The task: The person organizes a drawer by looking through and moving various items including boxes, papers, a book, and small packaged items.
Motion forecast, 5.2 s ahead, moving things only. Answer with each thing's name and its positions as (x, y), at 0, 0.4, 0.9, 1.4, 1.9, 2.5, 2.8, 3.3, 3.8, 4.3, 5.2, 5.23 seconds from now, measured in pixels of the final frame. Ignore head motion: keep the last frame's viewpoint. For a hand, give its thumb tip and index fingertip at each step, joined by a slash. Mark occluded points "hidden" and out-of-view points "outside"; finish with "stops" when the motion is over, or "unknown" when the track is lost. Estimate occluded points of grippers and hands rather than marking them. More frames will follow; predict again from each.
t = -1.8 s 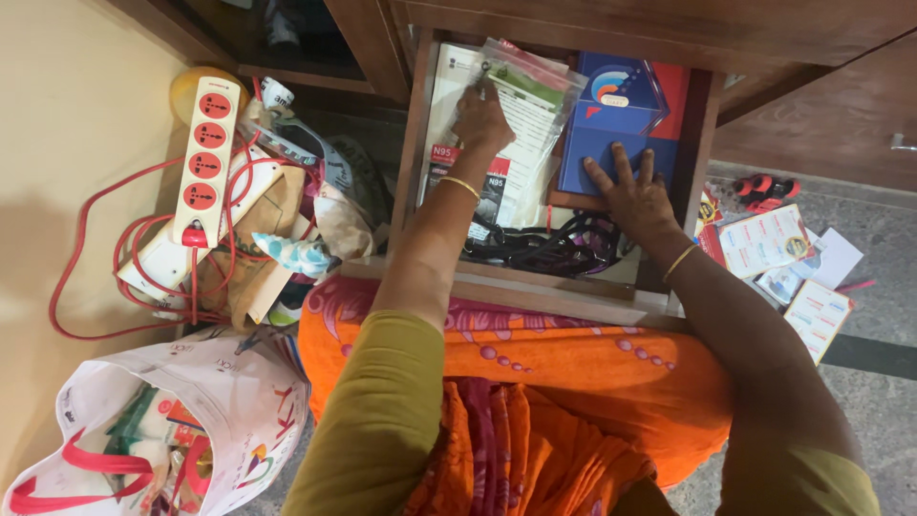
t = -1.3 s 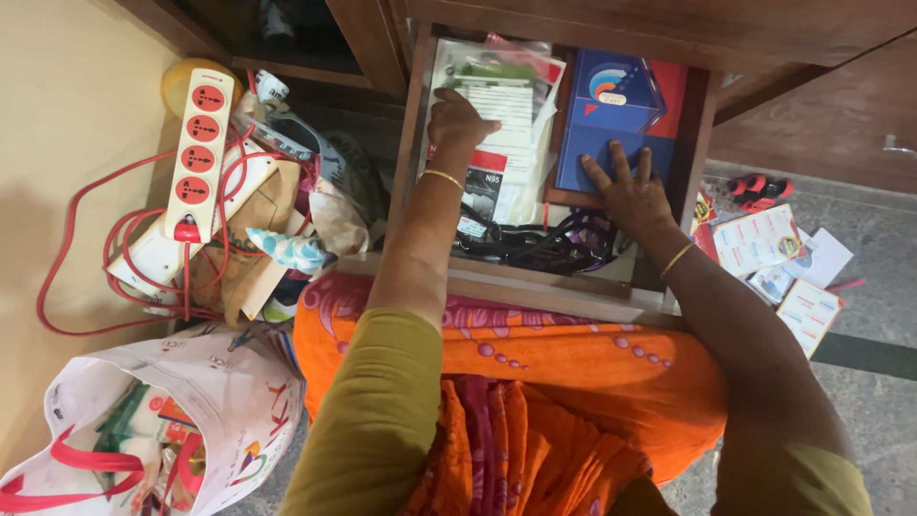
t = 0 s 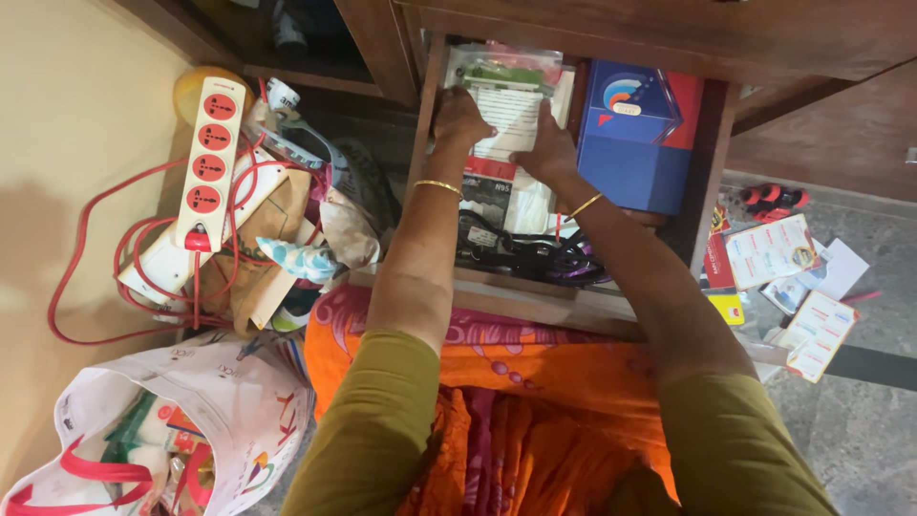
zip bag with green and white leaflets: (504, 106) (503, 106) (503, 107) (505, 110) (505, 103) (502, 105) (507, 108) (504, 117) (504, 120) (495, 130) (477, 98) (477, 98)
left hand: (496, 134)/(451, 88) (490, 148)/(459, 113) (470, 100)/(470, 96) (471, 105)/(471, 98) (470, 111)/(468, 102) (470, 119)/(471, 111) (478, 112)/(470, 97) (505, 136)/(497, 110) (512, 140)/(505, 110) (533, 138)/(526, 103) (520, 268)/(539, 221) (522, 268)/(540, 223)
right hand: (511, 158)/(552, 98) (514, 162)/(545, 98) (519, 158)/(537, 103) (478, 192)/(481, 171) (490, 150)/(510, 110) (485, 172)/(518, 112) (529, 170)/(543, 105) (596, 229)/(594, 163) (598, 229)/(594, 166) (597, 242)/(599, 169) (636, 385)/(638, 385) (629, 384)/(631, 384)

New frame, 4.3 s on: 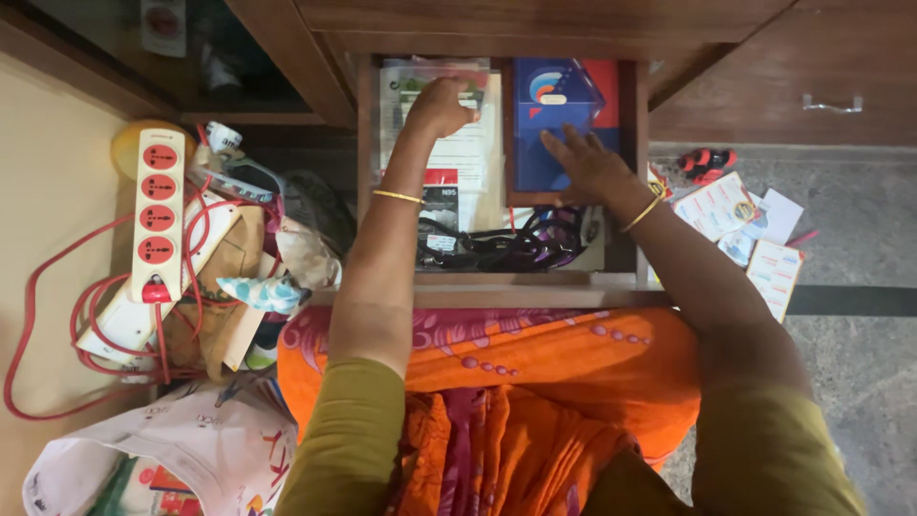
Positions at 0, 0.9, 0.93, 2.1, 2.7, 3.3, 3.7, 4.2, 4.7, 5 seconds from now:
clear plastic bag with small red pack: hidden (791, 331) (791, 331) (791, 331) (791, 331) (810, 340) (810, 330) (835, 319) outside outside
left hand: (477, 116)/(464, 85) (481, 241)/(491, 192) (483, 241)/(493, 194) (505, 248)/(511, 208) (511, 252)/(527, 215) (510, 254)/(517, 214) (508, 256)/(515, 214) (509, 258)/(521, 216) (511, 254)/(524, 211) (551, 248)/(556, 213)
right hand: (558, 204)/(545, 133) (633, 339)/(636, 339) (626, 340)/(628, 339) (628, 284)/(640, 287) (631, 354)/(641, 356) (679, 334)/(731, 352) (711, 346)/(719, 344) (747, 361)/(741, 345) (819, 342)/(820, 341) (884, 291)/(865, 267)

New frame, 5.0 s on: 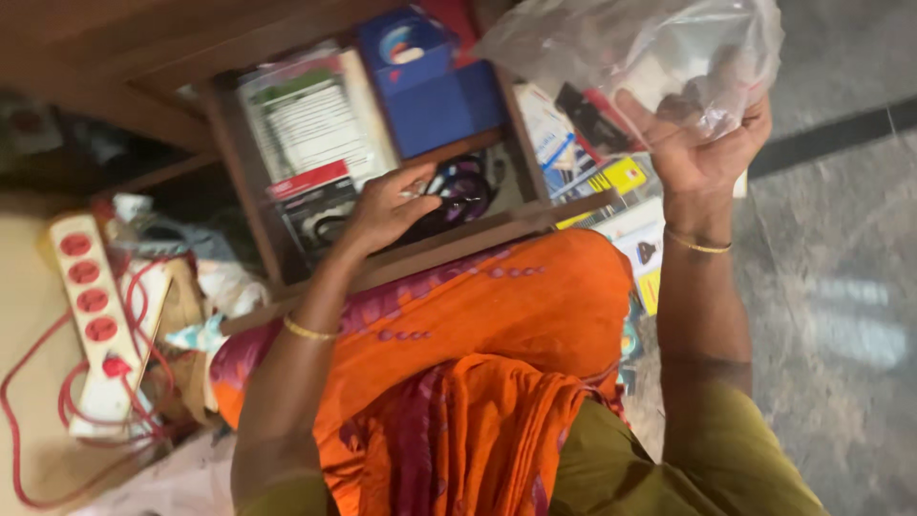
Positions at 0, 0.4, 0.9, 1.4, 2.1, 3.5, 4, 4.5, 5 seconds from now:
clear plastic bag with small red pack: (638, 69) (443, 93) (327, 90) (324, 114) (274, 115) (239, 162) (211, 215) (339, 150) (447, 146)
left hand: (437, 201)/(430, 164) (436, 137)/(446, 138) (351, 119)/(364, 112) (368, 124)/(354, 91) (316, 106)/(331, 93) (362, 120)/(363, 92) (337, 120)/(340, 96) (334, 101)/(336, 92) (329, 96)/(344, 96)
right hand: (749, 72)/(713, 59) (558, 39)/(524, 36) (434, 57)/(389, 30) (405, 120)/(370, 41) (376, 110)/(357, 63) (371, 112)/(363, 55) (387, 176)/(362, 146) (438, 93)/(432, 80) (495, 101)/(471, 102)

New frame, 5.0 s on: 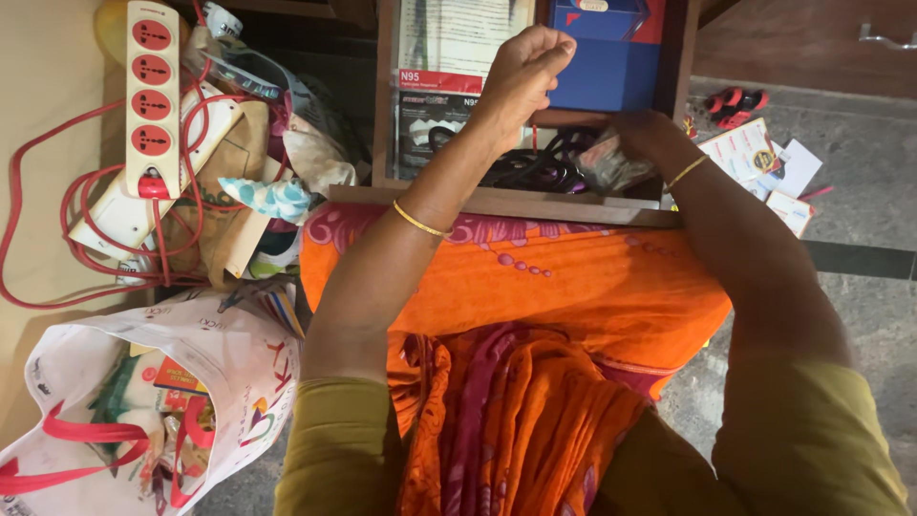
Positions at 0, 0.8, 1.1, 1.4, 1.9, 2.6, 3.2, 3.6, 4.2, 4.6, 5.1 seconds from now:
clear plastic bag with small red pack: (613, 161) (605, 161) (608, 170) (608, 171) (603, 184) stops
bundle of black and purple cables: (542, 163) (542, 163) (542, 163) (542, 163) (542, 163) (537, 170) (526, 178) (534, 178) (537, 176) (532, 180) (538, 171)
left hand: (573, 45)/(572, 52) (587, 67)/(584, 67) (589, 73)/(581, 75) (589, 75)/(580, 75) (593, 73)/(582, 71) (594, 68)/(581, 66) (597, 62)/(585, 58) (602, 59)/(587, 53) (588, 66)/(573, 54) (590, 65)/(577, 57) (581, 69)/(576, 56)
right hand: (625, 141)/(604, 127) (614, 141)/(625, 119) (591, 159)/(604, 150) (605, 135)/(612, 127) (567, 172)/(545, 158) (571, 179)/(551, 147) (518, 175)/(507, 159) (555, 88)/(532, 73) (520, 189)/(504, 171) (511, 173)/(506, 151) (528, 155)/(525, 131)

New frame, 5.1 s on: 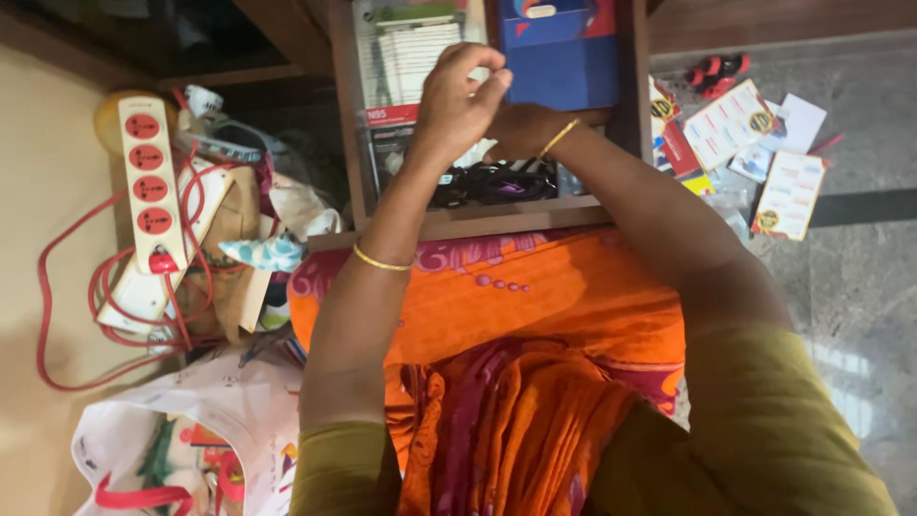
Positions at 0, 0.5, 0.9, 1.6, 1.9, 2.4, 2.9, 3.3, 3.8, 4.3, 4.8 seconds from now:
zip bag with green and white leaflets: (413, 54) (413, 54) (413, 54) (438, 23) (442, 19) (431, 13) (423, 6) (440, 11) (467, 18) (488, 17) (583, 8)
red and black N95 mask packet: (394, 138) (394, 138) (394, 138) (394, 138) (394, 138) (394, 138) (444, 126) (449, 116) (450, 128) (456, 124) (483, 80)
left hand: (505, 74)/(499, 63) (476, 51)/(476, 42) (475, 28)/(472, 21) (464, 18)/(460, 10) (466, 15)/(463, 11) (462, 17)/(460, 9) (457, 20)/(454, 14) (456, 9)/(454, 5) outside (447, 2)/outside (446, 3)/(437, 0)
right hand: (487, 161)/(481, 138) (558, 119)/(543, 97) (503, 93)/(505, 76) (457, 70)/(500, 34) (458, 67)/(489, 53) (428, 93)/(462, 59) (432, 73)/(455, 49) (450, 79)/(447, 54) (474, 88)/(466, 63) (505, 72)/(511, 51) (607, 60)/(614, 28)

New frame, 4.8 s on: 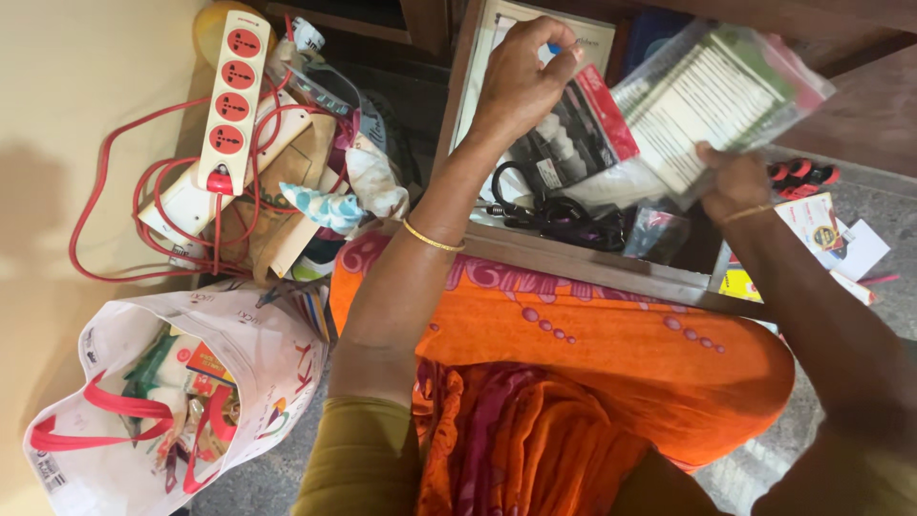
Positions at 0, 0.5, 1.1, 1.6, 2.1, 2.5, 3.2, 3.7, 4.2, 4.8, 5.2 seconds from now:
zip bag with green and white leaflets: (709, 103) (743, 128) (670, 136) (654, 95) stops
red and black N95 mask packet: (580, 132) (515, 172) (515, 172) (515, 172) (515, 172) (515, 172) (515, 172) (520, 138) (663, 185) (661, 170) (661, 170)
crumpled white paper: (504, 43) (504, 43) (504, 43) (504, 43) (519, 56) (519, 64) (525, 74) (539, 32) (630, 96) (660, 76) (660, 76)
left hand: (576, 51)/(567, 46) (568, 83)/(572, 55) (553, 93)/(556, 54) outside (528, 10)/outside (524, 15)/outside (536, 17)/outside (540, 2)/outside outside/(527, 1) outside outside
right hand: (698, 149)/(715, 121) (747, 175)/(744, 143) (690, 166)/(682, 137) (628, 125)/(643, 71) (527, 116)/(558, 45) (515, 116)/(561, 52) (525, 102)/(537, 78) (535, 93)/(534, 66) (669, 131)/(674, 120) (565, 87)/(568, 46) (560, 75)/outside

